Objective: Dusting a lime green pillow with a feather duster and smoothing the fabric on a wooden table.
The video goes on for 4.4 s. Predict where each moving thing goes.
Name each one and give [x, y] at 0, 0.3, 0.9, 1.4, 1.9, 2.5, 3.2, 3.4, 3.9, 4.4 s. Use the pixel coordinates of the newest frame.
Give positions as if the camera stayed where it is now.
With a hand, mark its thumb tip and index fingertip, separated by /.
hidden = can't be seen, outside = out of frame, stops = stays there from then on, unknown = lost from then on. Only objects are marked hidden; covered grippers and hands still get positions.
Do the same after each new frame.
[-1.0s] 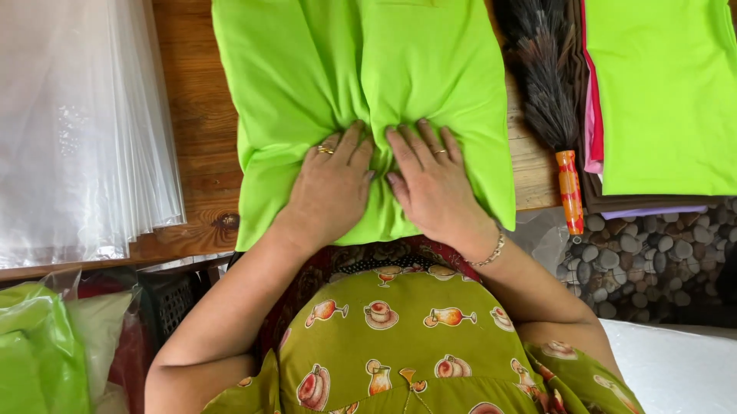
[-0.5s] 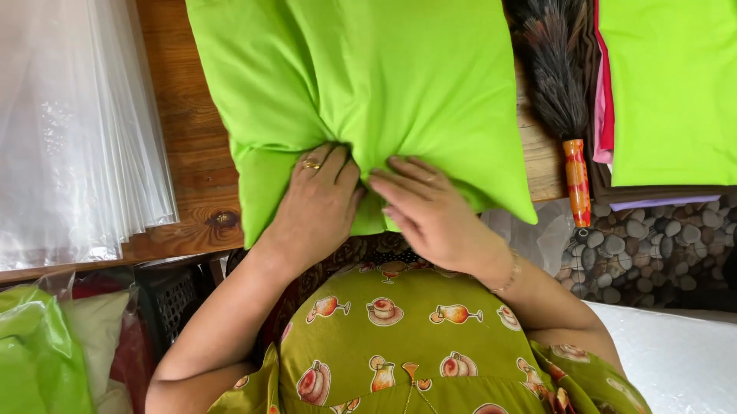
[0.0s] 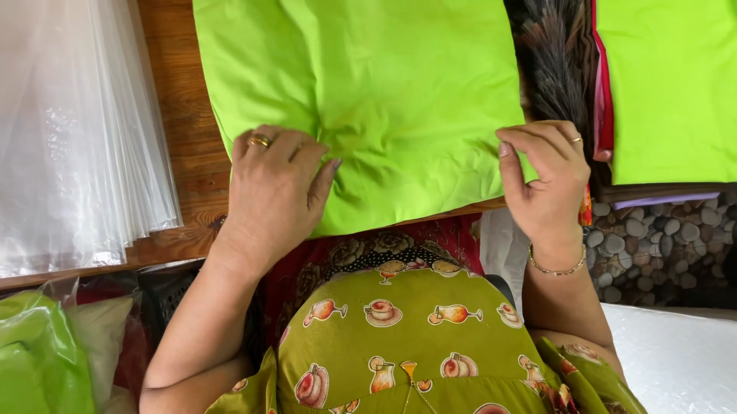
left hand: [335, 161]/[321, 153] [376, 154]/[371, 118] [345, 142]/[332, 117] [383, 65]/[348, 15] [384, 76]/[375, 34] [307, 4]/outside [337, 33]/outside [356, 44]/outside [357, 35]/outside [375, 50]/[363, 1]
right hand: [497, 144]/[487, 137] [436, 174]/[425, 169] [508, 110]/[500, 100] [419, 102]/[429, 56] [409, 92]/[430, 43] [347, 63]/[330, 19] [351, 79]/[352, 26] [363, 96]/[366, 42] [413, 34]/outside [435, 22]/outside

